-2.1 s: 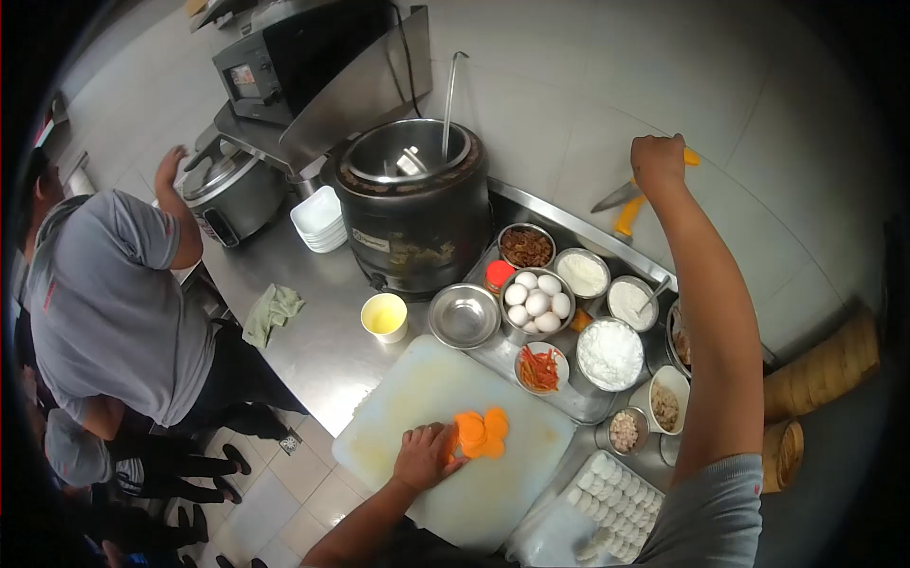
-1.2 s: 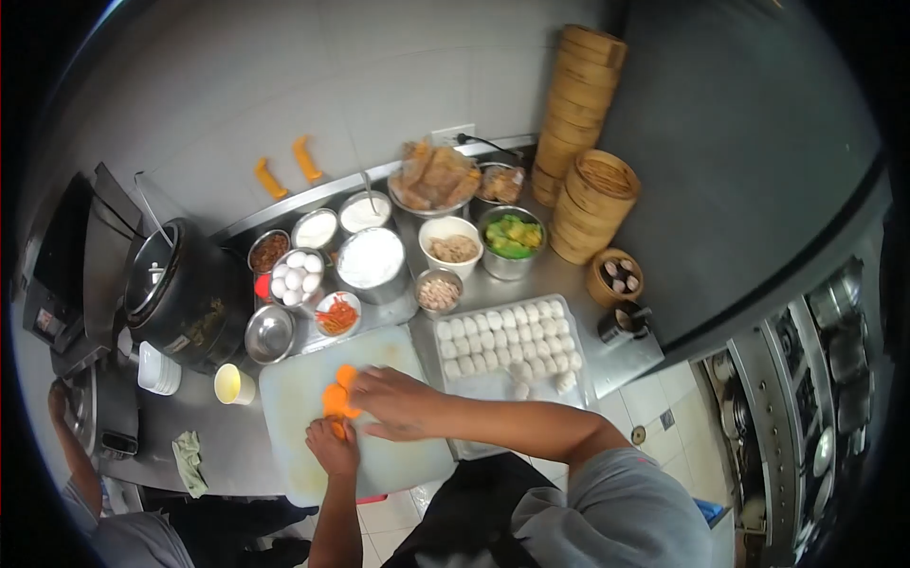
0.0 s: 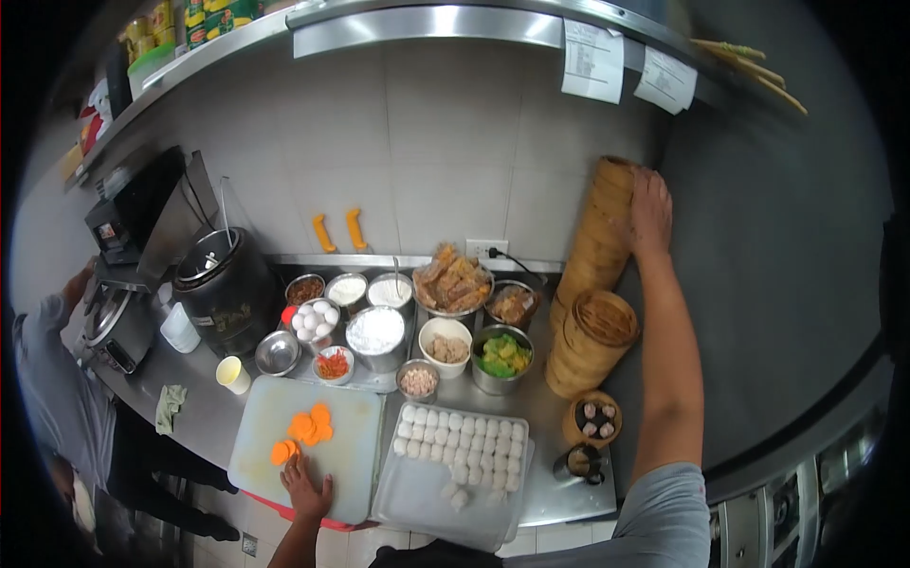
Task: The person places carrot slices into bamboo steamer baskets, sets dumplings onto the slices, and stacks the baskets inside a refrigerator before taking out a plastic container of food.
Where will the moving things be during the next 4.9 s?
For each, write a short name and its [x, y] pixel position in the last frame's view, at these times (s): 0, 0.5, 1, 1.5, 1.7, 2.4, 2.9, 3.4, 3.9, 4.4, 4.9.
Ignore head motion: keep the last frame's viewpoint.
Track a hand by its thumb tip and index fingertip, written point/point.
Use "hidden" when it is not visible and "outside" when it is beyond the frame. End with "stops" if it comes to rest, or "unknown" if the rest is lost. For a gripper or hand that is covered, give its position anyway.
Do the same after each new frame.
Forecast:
bamboo steamer basket: hidden hidden [483, 262] [223, 435] [218, 427] [197, 399] stops
bamboo steamer basket: [620, 176] [623, 174] [455, 237] [199, 418] [195, 412] [206, 438] [209, 446] [207, 448] [201, 432] [203, 440] [208, 444]
bamboo steamer basket: hidden hidden hidden hidden hidden hidden [535, 241] [580, 235] [533, 218] [224, 423] [214, 411]
bamboo steamer basket: hidden hidden hidden hidden hidden hidden [547, 212] [589, 210] [514, 198] [202, 393] [190, 392]
left hand: [329, 478]/[304, 456] [331, 477]/[304, 455] [315, 475]/[292, 458] [175, 452]/[183, 441] [185, 443]/[189, 442] [198, 433]/[185, 407] [193, 411]/[197, 408] [196, 416]/[196, 405] [188, 390]/[197, 392] [192, 421]/[191, 402] [193, 418]/[194, 408]
right hand: [619, 212]/[638, 166] [617, 204]/[625, 165] [477, 294]/[473, 247] [199, 451]/[186, 433] [185, 439]/[176, 423] [205, 452]/[190, 433] [471, 301]/[479, 271] [595, 243]/[607, 212] [547, 232]/[553, 197] [233, 434]/[224, 400] [203, 412]/[202, 409]

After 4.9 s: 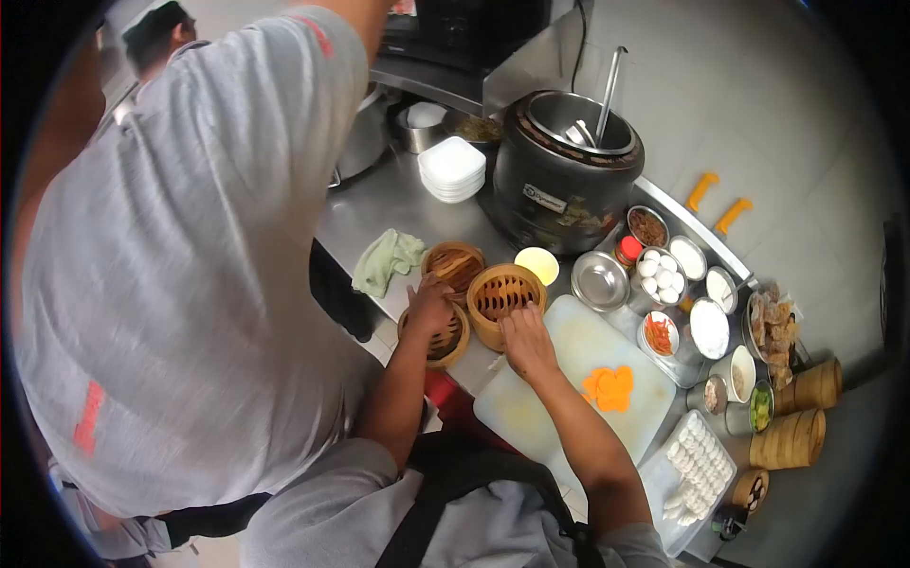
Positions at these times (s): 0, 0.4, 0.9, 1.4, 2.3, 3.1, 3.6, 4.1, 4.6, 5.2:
bamboo steamer basket: [435, 334] [434, 329] [407, 320] stops
bamboo steamer basket: [503, 319] [502, 309] [508, 295] stops
bamboo steamer basket: [506, 297] [507, 290] [478, 383] [461, 347] stops
perforated metal liner disc: hidden hidden hidden hidden hidden hidden hidden [463, 150] [461, 250] [435, 275]
left hand: [445, 303]/[451, 290] [434, 312]/[424, 287] [434, 343]/[426, 327] [392, 298]/[392, 294] [461, 115]/[461, 122] [412, 96]/[417, 99] [408, 99]/[411, 101] [431, 93]/[431, 93] [453, 125]/[452, 119] [410, 262]/[434, 269]
right hand: [508, 327]/[506, 322] [499, 324]/[501, 313] [486, 416]/[479, 398] [467, 375]/[465, 357] [417, 217]/[421, 205] [485, 119]/[489, 115] [490, 116]/[495, 112] [468, 134]/[483, 131] [449, 238]/[482, 241] [442, 269]/[455, 262]

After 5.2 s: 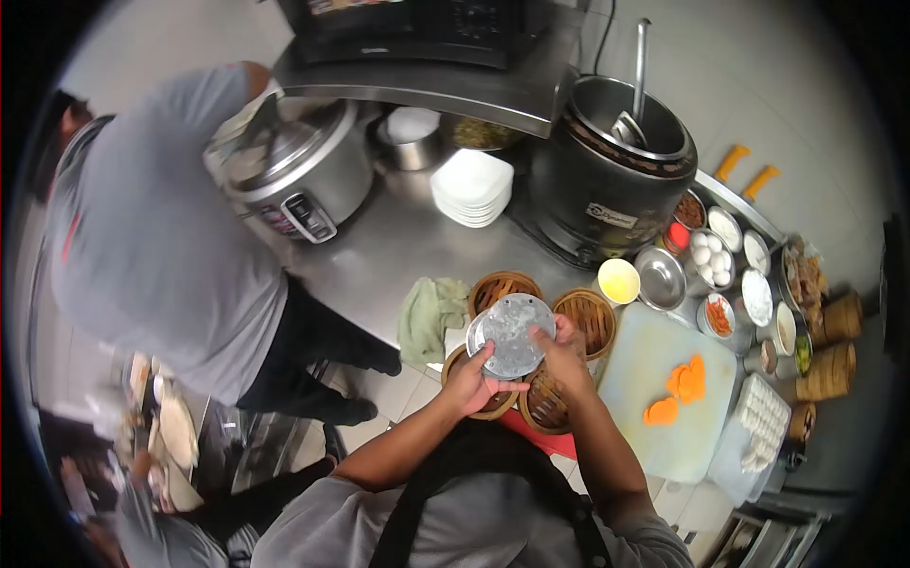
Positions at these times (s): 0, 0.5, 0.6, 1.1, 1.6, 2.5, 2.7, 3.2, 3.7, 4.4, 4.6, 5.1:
perforated metal liner disc: [512, 334] [504, 312] stops
perforated metal liner disc: hidden [452, 358] [452, 358] [543, 328] [577, 326] stops
perforated metal liner disc: hidden hidden hidden [462, 321] [494, 338] [553, 397] stops
perforated metal liner disc: hidden hidden hidden hidden [458, 322] [468, 364] [488, 390] [498, 358] [480, 377] stops
perforated metal liner disc: hidden hidden hidden hidden hidden [492, 406] [511, 437] [425, 445] [409, 219] [433, 157] [434, 152] hidden
left hand: [490, 336]/[512, 330] [437, 375]/[440, 352] [436, 376]/[435, 353] [450, 344]/[453, 321] [480, 358]/[473, 329] [475, 412]/[474, 375] [493, 440]/[494, 397] [420, 461]/[411, 428] [391, 216]/[379, 206] [421, 148]/[420, 153] [424, 147]/[425, 151] [441, 107]/[450, 109]
right hand: [525, 330]/[532, 314] [507, 320]/[508, 308] [506, 336]/[509, 324] [559, 332]/[559, 324] [581, 323]/[617, 312] [562, 422]/[567, 405] [514, 394]/[519, 383] [509, 348]/[513, 345] [522, 369]/[536, 350] [497, 157]/[500, 147] [491, 142]/[498, 135] [506, 134]/[507, 121]

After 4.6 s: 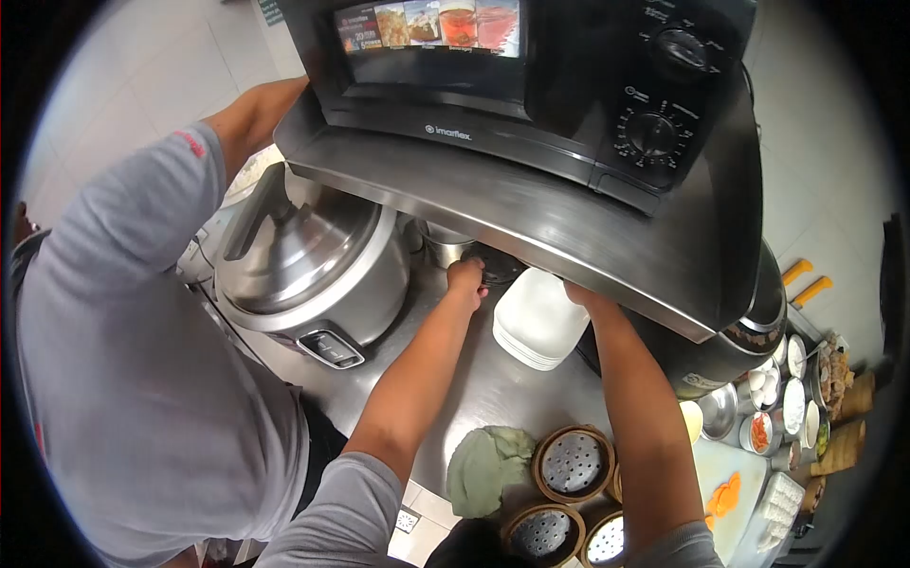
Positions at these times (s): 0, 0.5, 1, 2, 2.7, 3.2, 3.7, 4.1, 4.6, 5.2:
round carrot slice: hidden hidden hidden hidden [725, 504] [621, 532] [629, 529] stops
round carrot slice: hidden hidden hidden hidden hidden [643, 530] outside [617, 556] stops
round carrot slice: hidden hidden hidden hidden [705, 512] [568, 553] [596, 558] [574, 561] [590, 550] hidden
round carrot slice: hidden hidden hidden hidden hidden hidden hidden hidden [665, 546] [675, 517]
left hand: [480, 257]/[480, 261] [511, 211]/[518, 210] [488, 310]/[482, 298] [702, 543]/[715, 523] [706, 514]/[713, 503] [584, 559]/[579, 546] [611, 566]/[607, 556] [586, 567]/[584, 564] [595, 560]/[599, 550] [642, 533]/[636, 527]
right hand: [563, 257]/[570, 245] [588, 254]/[589, 236] [568, 302]/[577, 295] [725, 511]/[736, 499] [740, 513]/[739, 502] [636, 537]/[638, 526] [615, 567]/[612, 558] [629, 554]/[634, 547] [670, 541]/[659, 534] [688, 503]/[675, 508]

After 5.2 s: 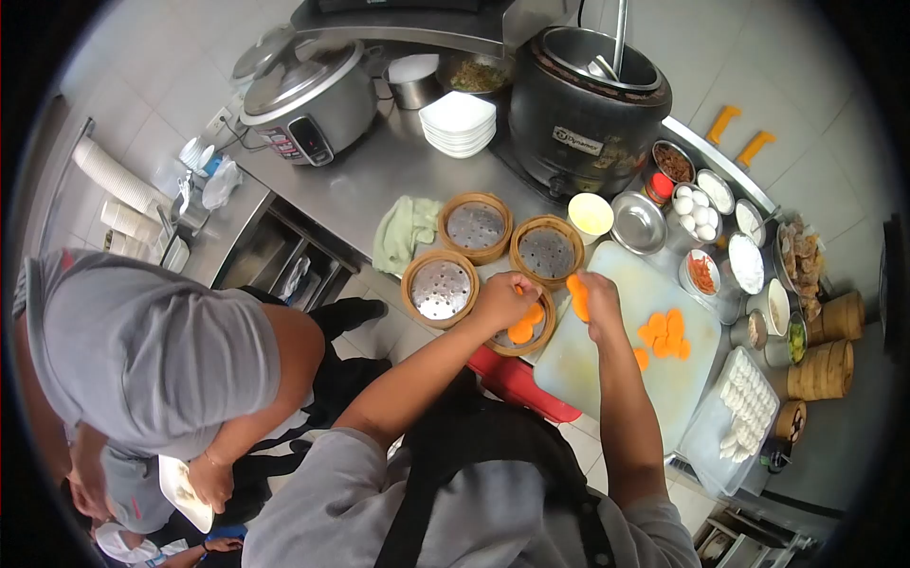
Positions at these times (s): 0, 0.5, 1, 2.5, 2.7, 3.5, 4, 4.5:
round carrot slice: [577, 294] [537, 243] stops
round carrot slice: hidden hidden [496, 265] [481, 237] [457, 232] [477, 219] stops
left hand: [536, 297]/[531, 291] [520, 308]/[518, 300] [497, 248]/[503, 243] [484, 215]/[488, 214] [462, 215]/[464, 211] [471, 206]/[477, 199] [450, 207]/[454, 200] [411, 270]/[411, 266]
right hand: [581, 262]/[573, 275] [537, 227]/[560, 235] [550, 257]/[556, 242] [540, 267]/[555, 253] [539, 268]/[554, 256] [543, 266]/[555, 255] [481, 221]/[489, 210] [634, 366]/[652, 362]

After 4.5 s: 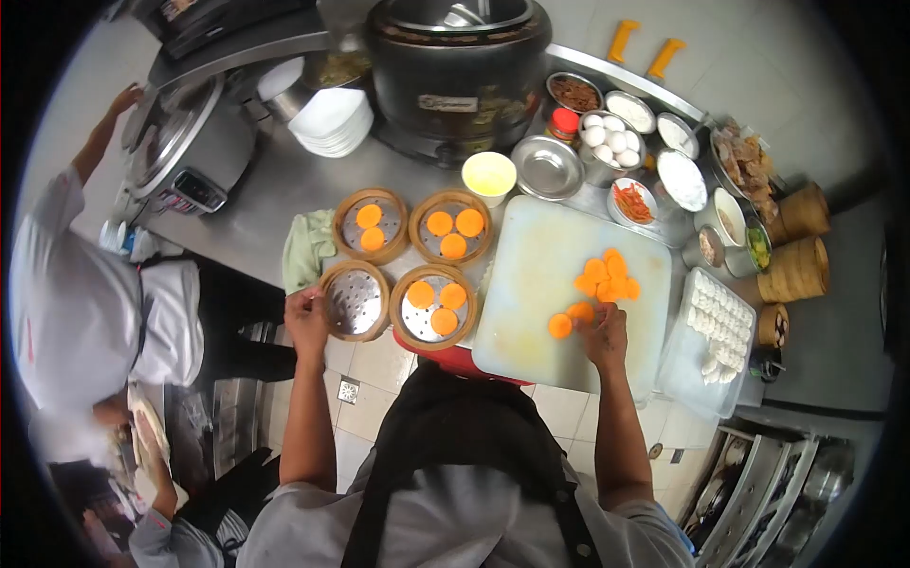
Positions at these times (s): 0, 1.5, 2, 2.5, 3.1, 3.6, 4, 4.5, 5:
round carrot slice: [583, 312] [388, 222] stops
round carrot slice: hidden [328, 294] [352, 282] stops
round carrot slice: [560, 325] [560, 325] [560, 325] [556, 333] [482, 322] [418, 311] [369, 303] stops
pile of carrot slices: [607, 277] [607, 277] [607, 277] [607, 277] [607, 277] [607, 277] [598, 274] [600, 296] [591, 311]
left hand: [319, 292]/[318, 287] [315, 293]/[315, 286] [341, 314]/[340, 304] [328, 305]/[310, 295] [344, 290]/[320, 260] [405, 305]/[402, 291] [587, 287]/[586, 249] [601, 313]/[596, 284] [583, 331]/[574, 312]
right hand: [579, 322]/[599, 312] [319, 286]/[324, 284] [368, 276]/[372, 262] [552, 330]/[566, 320] [358, 297]/[355, 289] [626, 282]/[651, 289] [609, 269]/[621, 253] [608, 296]/[613, 273] [599, 313]/[609, 289]

